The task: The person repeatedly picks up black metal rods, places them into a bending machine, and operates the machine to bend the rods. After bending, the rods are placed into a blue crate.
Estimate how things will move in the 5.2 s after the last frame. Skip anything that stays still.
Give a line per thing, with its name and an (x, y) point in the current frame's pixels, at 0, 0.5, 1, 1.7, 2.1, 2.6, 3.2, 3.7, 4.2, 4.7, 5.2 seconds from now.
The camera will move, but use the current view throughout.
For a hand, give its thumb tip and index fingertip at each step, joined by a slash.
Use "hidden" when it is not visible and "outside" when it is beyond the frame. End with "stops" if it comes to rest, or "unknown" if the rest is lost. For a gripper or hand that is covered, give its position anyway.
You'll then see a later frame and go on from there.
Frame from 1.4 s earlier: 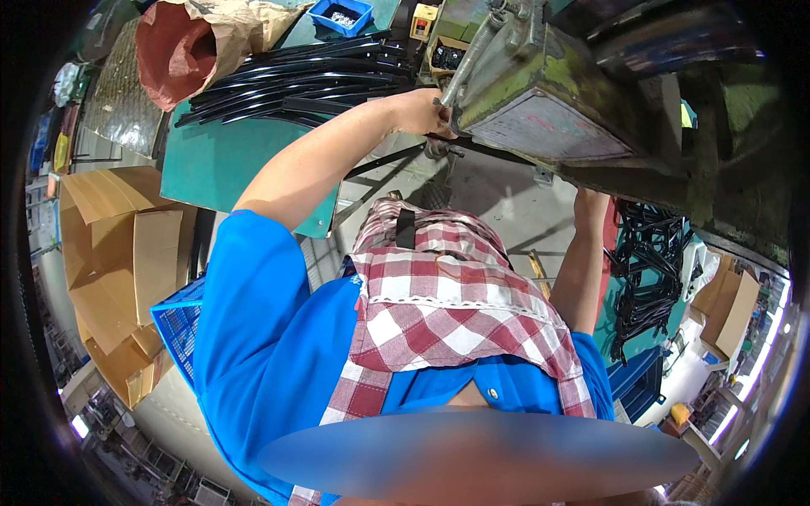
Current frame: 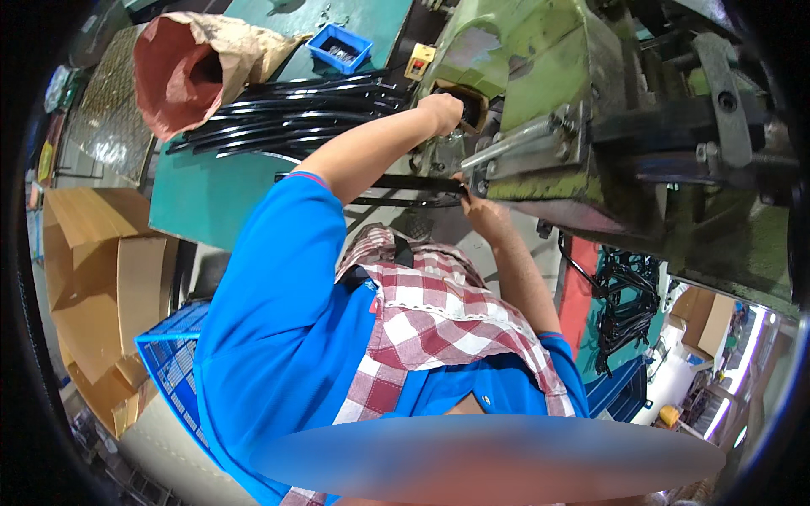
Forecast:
black H-shaped metal tube frame: (411, 186) (429, 192) (426, 194) (425, 209) (411, 206) (386, 200) (387, 194) (398, 193) (398, 197) (434, 205) (539, 275)
left hand: (448, 120)/(448, 119) (458, 107)/(457, 110) (455, 109)/(453, 111) (462, 172)/(467, 165) (440, 173)/(447, 160) (444, 178)/(428, 173) (444, 191)/(431, 180) (453, 191)/(440, 191) (451, 213)/(435, 202) (444, 213)/(436, 219) (480, 308)/(472, 299)
right hand: (463, 199)/(459, 178) (472, 215)/(479, 192) (476, 208)/(475, 194) (486, 227)/(487, 211) (469, 215)/(469, 197) (443, 189)/(454, 170) (444, 191)/(451, 172) (456, 200)/(464, 176) (463, 196)/(480, 177) (480, 202)/(488, 180) (536, 292)/(577, 281)

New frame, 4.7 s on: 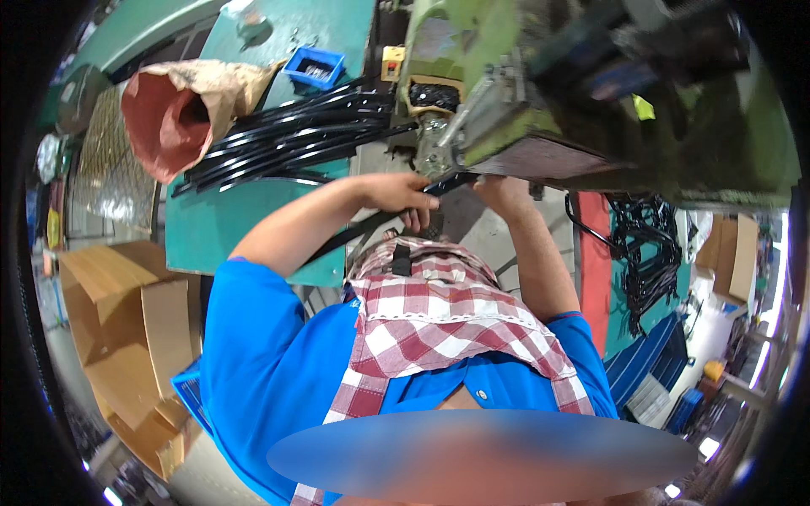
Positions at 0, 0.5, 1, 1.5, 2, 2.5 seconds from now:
black H-shaped metal tube frame: (424, 197) (544, 249) (629, 365) outside outside (490, 467)
left hand: (437, 203)/(430, 211) (492, 293)/(483, 285) (523, 360)/(542, 353) (488, 379)/(495, 380) (478, 391)/(483, 390) (456, 349)/(461, 346)
right hand: (473, 185)/(477, 162) (546, 267)/(586, 248) (615, 414)/(602, 414) outside outside (491, 377)/(491, 376)

